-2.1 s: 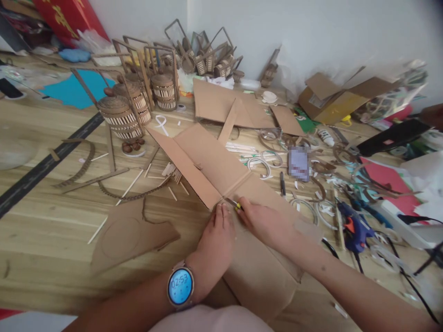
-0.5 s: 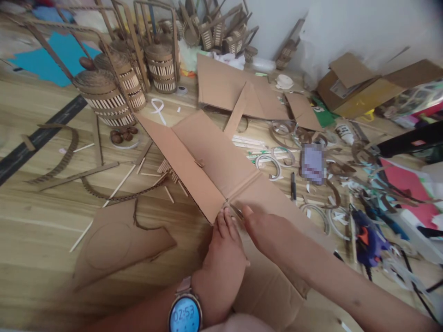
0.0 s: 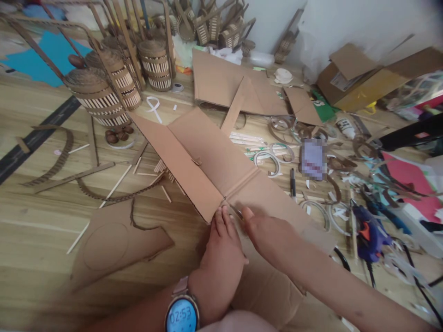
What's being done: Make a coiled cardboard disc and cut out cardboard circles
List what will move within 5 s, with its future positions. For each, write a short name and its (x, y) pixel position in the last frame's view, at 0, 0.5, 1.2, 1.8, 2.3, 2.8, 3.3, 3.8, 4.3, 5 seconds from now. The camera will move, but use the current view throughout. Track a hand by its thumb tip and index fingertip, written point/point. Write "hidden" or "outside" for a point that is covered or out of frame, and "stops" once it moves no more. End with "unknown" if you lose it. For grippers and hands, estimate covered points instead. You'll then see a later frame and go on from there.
yellow and black utility knife: (239, 214) (242, 217) (254, 232) (270, 254) (289, 278) (308, 301) (321, 320) (303, 266) (237, 207) (235, 206)
left hand: (241, 258)/(231, 215) (240, 257)/(231, 215) (236, 258)/(227, 215) (235, 255)/(229, 215) (232, 252)/(227, 214) (230, 248)/(226, 213) (231, 247)/(227, 212) (231, 247)/(227, 212) (235, 249)/(229, 212) (237, 252)/(229, 213)
right hand: (254, 231)/(243, 218) (260, 235)/(246, 221) (277, 252)/(259, 239) (300, 277)/(273, 260) (327, 308)/(288, 275) outside/(313, 314) (329, 329)/(324, 331) (301, 272)/(296, 266) (239, 214)/(241, 212) (242, 217)/(241, 212)

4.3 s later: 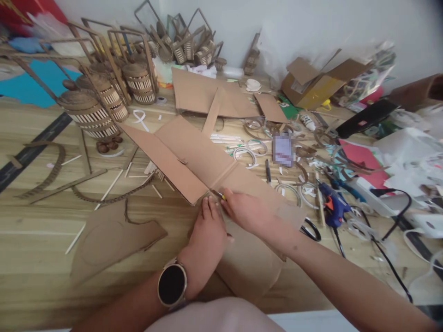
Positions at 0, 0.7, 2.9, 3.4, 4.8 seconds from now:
yellow and black utility knife: (221, 196) (220, 196) (315, 283) (310, 217) (346, 207)
large creased cardboard sheet: (210, 164) (210, 164) (210, 164) (208, 167) (179, 165)
left hand: (224, 235)/(216, 203) (227, 237)/(216, 204) (225, 234)/(219, 204) (206, 217)/(201, 201) (201, 195)/(200, 192)
right hand: (223, 201)/(225, 200) (226, 204)/(225, 201) (312, 278)/(309, 280) (291, 213)/(298, 212) (303, 192)/(319, 194)

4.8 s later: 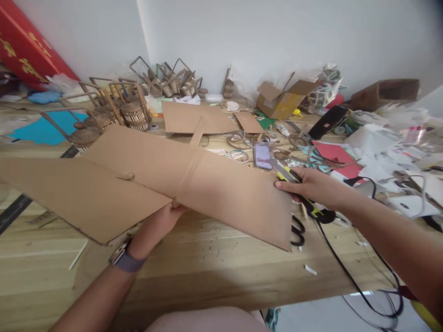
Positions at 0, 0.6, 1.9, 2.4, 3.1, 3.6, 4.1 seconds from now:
yellow and black utility knife: (303, 194) (282, 218) (254, 242) (263, 253) (301, 266) (297, 264) (295, 259)
large creased cardboard sheet: (170, 177) (181, 185) (186, 186) (186, 186) (182, 189) (177, 186) (171, 190)
left hand: (189, 200)/(189, 199) (218, 226)/(216, 219) (253, 226)/(253, 224) (268, 242)/(265, 240) (239, 208)/(244, 186) (225, 197)/(229, 181) (225, 192)/(220, 180)
right hand: (270, 186)/(285, 187) (255, 199)/(263, 206) (262, 245)/(250, 253) (267, 253)/(252, 263) (303, 276)/(298, 253) (299, 272)/(291, 251) (299, 267)/(292, 247)

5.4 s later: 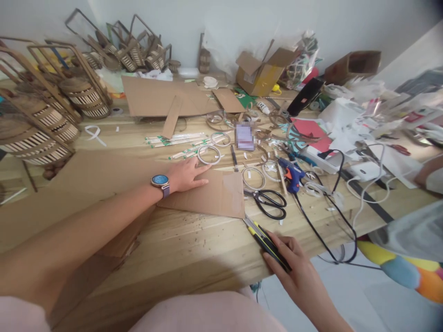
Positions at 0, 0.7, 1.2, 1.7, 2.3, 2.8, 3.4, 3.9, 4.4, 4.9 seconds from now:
yellow and black utility knife: (268, 244) (248, 251) (232, 247) (242, 241) (221, 245) (205, 243) (193, 242) (184, 249) (175, 268) (192, 265)
large creased cardboard sheet: (144, 186) (144, 186) (147, 190) (156, 204) stops
left hand: (207, 180)/(209, 166) (208, 181)/(210, 166) (210, 178)/(211, 165) (195, 185)/(203, 175) (194, 184)/(202, 175) (195, 184)/(202, 175) (194, 184)/(203, 174) (194, 184)/(203, 174) stops
right hand: (269, 253)/(264, 234) (250, 260)/(250, 238) (240, 254)/(239, 230) (246, 249)/(244, 227) (230, 254)/(226, 230) (219, 253)/(212, 231) (206, 251)/(199, 229) (195, 258)/(192, 234) (187, 273)/(181, 247) (212, 267)/(197, 242)

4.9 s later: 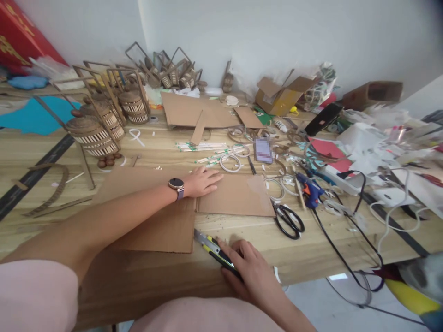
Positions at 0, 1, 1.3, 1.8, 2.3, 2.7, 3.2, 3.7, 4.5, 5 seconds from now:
yellow and black utility knife: (219, 255) (243, 254) (243, 254) (243, 254) (243, 254) (243, 254) (243, 254) (243, 254) (263, 201) (263, 194)
large creased cardboard sheet: (185, 199) (190, 180) (240, 104) (217, 119) (207, 126) stops
small cardboard panel: hidden hidden (234, 210) (234, 210) (234, 210) (234, 207) (240, 170) (201, 189) (216, 198) (228, 200)
left hand: (216, 187)/(222, 176) (257, 164)/(246, 165) (270, 141)/(279, 116) (234, 251)/(228, 221) (231, 252)/(228, 247) (237, 248)/(234, 242) (238, 224)/(235, 210) (205, 194)/(213, 201) (200, 206)/(200, 219) (200, 232)/(200, 253)
right hand: (230, 268)/(217, 241) (254, 183)/(246, 176) (276, 128)/(272, 130) unknown

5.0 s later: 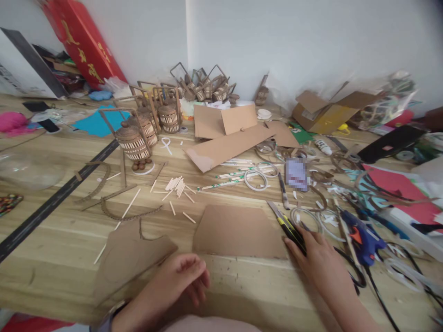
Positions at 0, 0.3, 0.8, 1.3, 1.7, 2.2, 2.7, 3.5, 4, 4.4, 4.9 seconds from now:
yellow and black utility knife: (291, 231) (291, 228) (294, 234) (298, 240) stops
thin white tape roll: (256, 179) (256, 179) (257, 176) (274, 177) (248, 210) (224, 230) stops
left hand: (210, 260)/(207, 283) (204, 252)/(209, 238) (203, 252)/(214, 240) (206, 252)/(213, 241) (229, 260)/(235, 235) (202, 251)/(207, 244) (203, 245)/(209, 227) (203, 251)/(209, 231) (204, 250)/(206, 233) (203, 253)/(206, 235) (213, 258)/(214, 215)
right hand: (289, 236)/(295, 227) (287, 228)/(289, 222) (254, 185)/(256, 185) (275, 193)/(272, 193) (266, 213)/(258, 218) (231, 248)/(223, 247) (234, 243)/(229, 225) (232, 249)/(229, 222) stops

